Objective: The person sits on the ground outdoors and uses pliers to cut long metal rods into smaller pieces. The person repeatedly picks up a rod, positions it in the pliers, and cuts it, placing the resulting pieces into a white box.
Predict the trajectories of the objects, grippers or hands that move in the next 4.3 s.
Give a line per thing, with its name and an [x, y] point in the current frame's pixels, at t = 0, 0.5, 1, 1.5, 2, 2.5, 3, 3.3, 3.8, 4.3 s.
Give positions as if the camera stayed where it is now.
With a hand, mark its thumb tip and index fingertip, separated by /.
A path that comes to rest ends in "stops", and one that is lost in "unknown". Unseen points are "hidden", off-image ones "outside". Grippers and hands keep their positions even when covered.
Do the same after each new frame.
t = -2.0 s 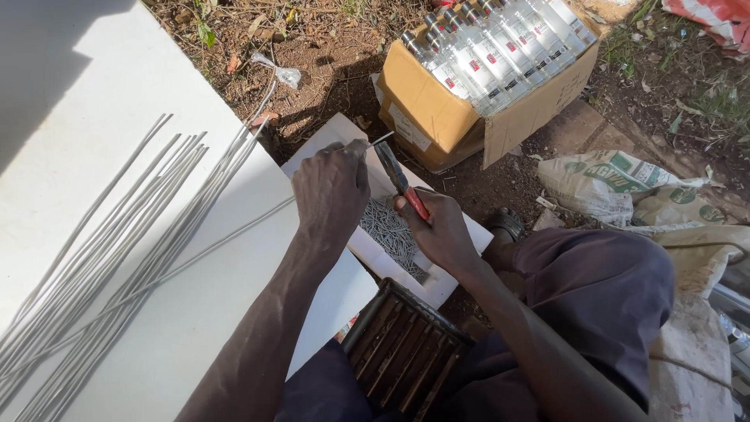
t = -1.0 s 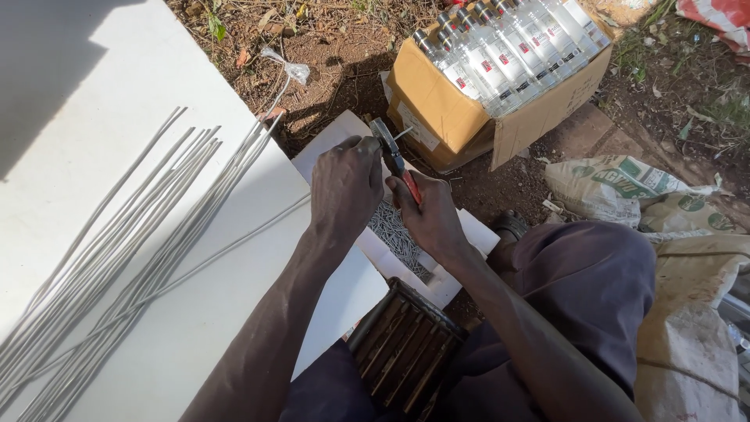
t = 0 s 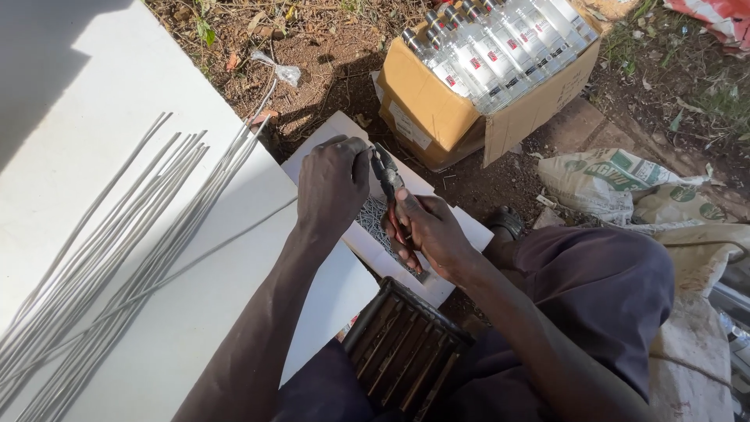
red-handled pliers: [395, 202] [396, 200] [401, 197] [408, 197] [435, 184] [397, 187] [389, 176] [391, 177] [390, 173] [385, 179]
thin gray metal rod: [202, 258] [197, 251] [205, 264] [207, 260] [218, 249] [227, 244] [229, 243] [228, 243] [231, 246] [224, 252]
left hand: [362, 154]/[366, 165] [367, 159]/[366, 169] [351, 155]/[356, 165] [350, 167]/[359, 164] [348, 167]/[359, 158] [357, 170]/[358, 184] [361, 167]/[357, 183] [363, 169]/[359, 185] [364, 168]/[363, 182] [353, 164]/[353, 181]
right hand: [403, 187]/[403, 225] [404, 193]/[407, 225] [408, 192]/[410, 221] [416, 192]/[411, 223] [424, 194]/[418, 210] [394, 193]/[384, 202] [388, 184]/[387, 196] [384, 185]/[375, 191] [387, 172]/[377, 197] [375, 199]/[370, 194]

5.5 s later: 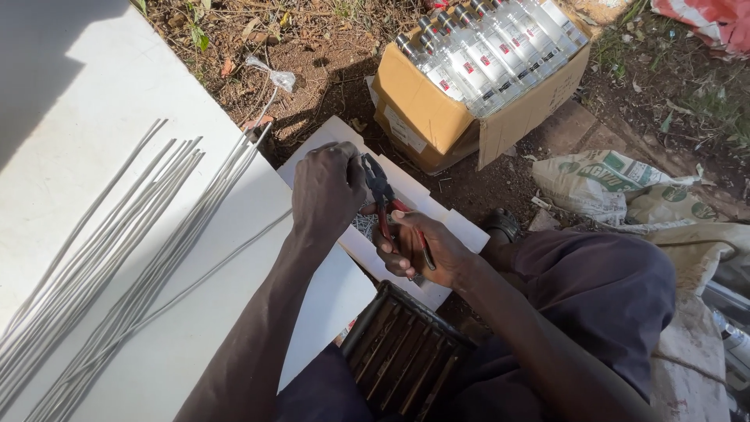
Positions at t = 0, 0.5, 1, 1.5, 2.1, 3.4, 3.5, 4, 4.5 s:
red-handled pliers: [386, 205] [403, 199] [405, 219] [418, 254] [409, 236] [399, 217] [401, 216] [412, 226] [413, 220]
thin gray metal rod: [219, 265] [221, 260] [226, 249] [231, 234] [261, 221] [246, 241] [247, 235] [242, 244] [254, 236]
left hand: [349, 165]/[354, 183] [353, 165]/[354, 184] [353, 163]/[359, 166] [355, 187]/[365, 183] [366, 200]/[368, 206] [363, 201]/[356, 225] [364, 199]/[359, 224] [365, 196]/[355, 219] [363, 195]/[357, 216]
right hand: [393, 207]/[377, 226] [398, 198]/[399, 228] [395, 222]/[391, 228] [411, 257]/[409, 252] [402, 244]/[391, 249] [392, 225]/[379, 221] [394, 226]/[380, 224] [404, 230]/[395, 253] [412, 230]/[414, 228]

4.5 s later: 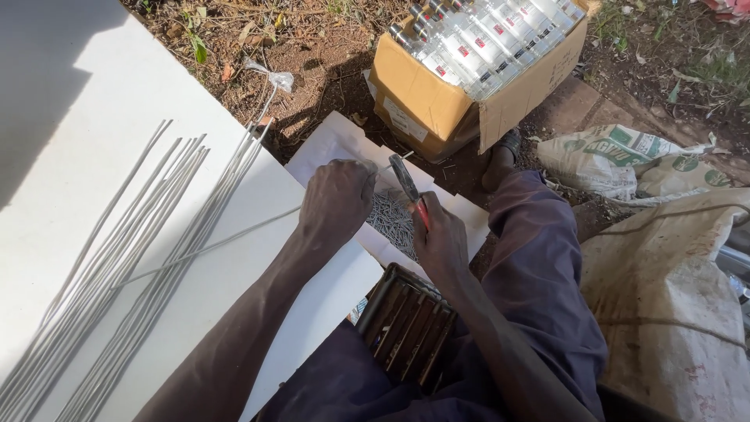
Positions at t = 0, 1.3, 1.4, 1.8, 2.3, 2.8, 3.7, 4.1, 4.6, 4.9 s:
red-handled pliers: [416, 199] [422, 204] [416, 206] [410, 205] [411, 188] [413, 225] [400, 234] stops
thin gray metal rod: [264, 224] [264, 214] [276, 211] [285, 236] [283, 228] [284, 250] [281, 257] [281, 261] [284, 259] [265, 250]
left hand: [366, 178]/[362, 199] [356, 179]/[356, 190] [358, 186]/[357, 203] [364, 182]/[366, 202] [375, 182]/[372, 192] [378, 215]/[377, 221] [365, 216]/[374, 222] [368, 216]/[375, 230] [374, 220]/[378, 229] [365, 212]/[371, 218]
right hand: [416, 209]/[418, 208] [416, 205]/[408, 223] [409, 208]/[398, 210] [405, 211]/[398, 205] [407, 203]/[419, 207] [416, 241]/[411, 231] [393, 240]/[389, 242] [390, 235]/[381, 246] [390, 233]/[393, 256] [395, 242]/[386, 230]

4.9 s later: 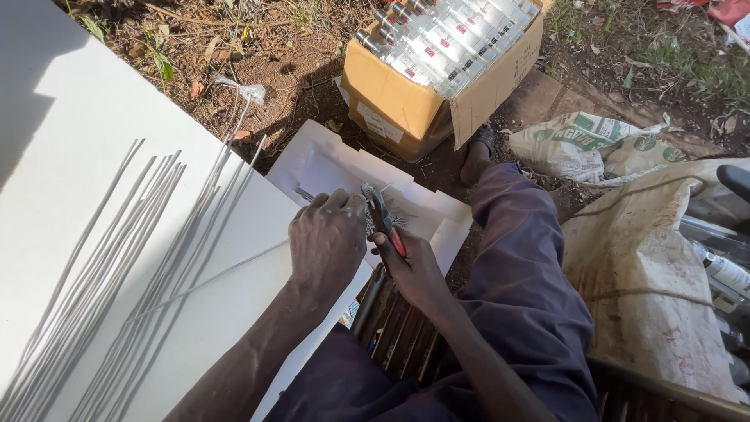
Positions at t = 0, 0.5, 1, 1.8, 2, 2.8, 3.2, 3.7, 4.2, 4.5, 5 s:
red-handled pliers: [388, 229] [386, 240] [407, 219] [398, 214] [400, 211] [414, 208] [412, 206] [423, 198] [392, 165] [383, 162] [378, 145]
thin gray metal rod: [254, 259] [255, 252] [280, 238] [249, 176] [256, 168] [250, 94] [193, 66] [285, 191] [298, 192] [294, 187] [300, 185]
left hand: [351, 212]/[357, 218] [353, 199]/[359, 205] [343, 212]/[352, 203] [327, 162]/[329, 172] [330, 159]/[342, 164] [297, 87]/[315, 70] [185, 8]/outside [340, 168]/[337, 176] [344, 162]/[351, 155] [333, 151]/[342, 139] [341, 155]/[351, 144]
right hand: [383, 239]/[373, 228] [392, 233]/[372, 262] [405, 226]/[407, 220] [396, 207]/[377, 223] [396, 205]/[379, 221] [415, 207]/[398, 218] [412, 206]/[397, 216] [414, 199]/[401, 202] [383, 175]/[389, 187] [378, 169]/[381, 181] [372, 154]/[371, 163]

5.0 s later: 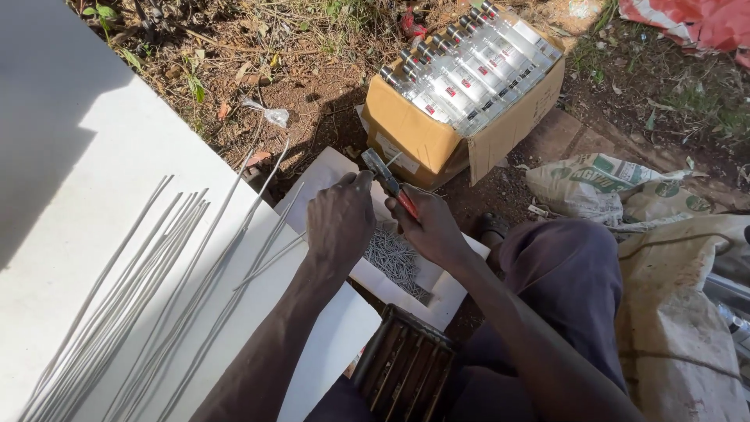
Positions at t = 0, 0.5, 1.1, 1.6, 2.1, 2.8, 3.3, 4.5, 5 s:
red-handled pliers: [397, 192] [396, 190] [407, 208] [401, 215] [406, 204] [416, 207] [407, 231] [405, 206] [403, 204]
thin gray metal rod: [318, 225] [316, 226] [317, 226] [309, 228] [316, 226] [306, 221] [321, 214] [344, 221] [345, 221]
left hand: [360, 198]/[370, 187] [361, 198]/[371, 192] [359, 195]/[368, 192] [364, 190]/[369, 193] [355, 197]/[359, 197] [357, 202]/[357, 208] [356, 202]/[358, 201] [366, 209]/[378, 199] [367, 210]/[378, 200]
right hand: [390, 202]/[389, 209] [390, 191]/[382, 208] [404, 212]/[394, 211] [407, 206]/[390, 236] [401, 211]/[404, 210] [410, 216]/[421, 211] [396, 222]/[391, 238] [396, 210]/[383, 211] [393, 210]/[386, 211]

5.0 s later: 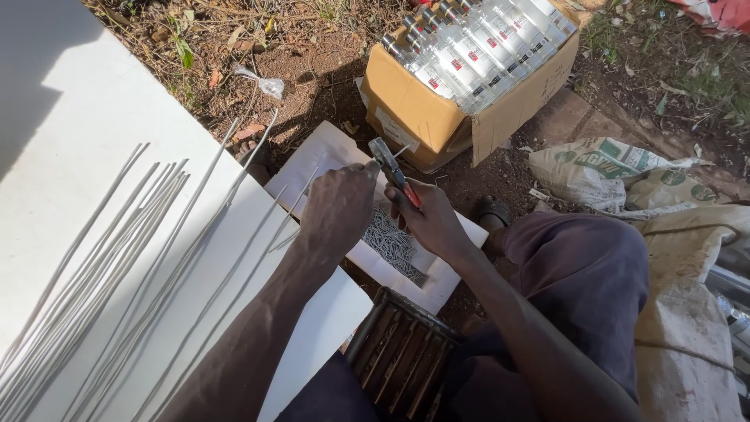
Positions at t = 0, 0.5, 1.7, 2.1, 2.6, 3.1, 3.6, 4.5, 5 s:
red-handled pliers: [402, 183] [405, 182] [402, 204] [413, 191] [408, 209] [412, 207] [424, 188] [425, 182] [419, 182]
thin gray metal rod: [339, 199] [341, 197] [323, 194] [327, 188] [318, 189] [326, 184] [337, 170] [346, 170] [356, 154]
left hand: [363, 188]/[375, 178] [366, 188]/[379, 177] [363, 172]/[365, 175] [357, 168]/[360, 175] [353, 171]/[363, 166] [355, 176]/[362, 172] [364, 166]/[368, 169] [357, 170]/[363, 161] [355, 154]/[363, 152]
right hand: [391, 189]/[383, 190] [387, 189]/[397, 208] [402, 190]/[386, 221] [401, 190]/[400, 209] [395, 208]/[395, 230] [403, 202]/[391, 212] [419, 198]/[415, 171] [422, 189]/[421, 173] [416, 191]/[409, 185]

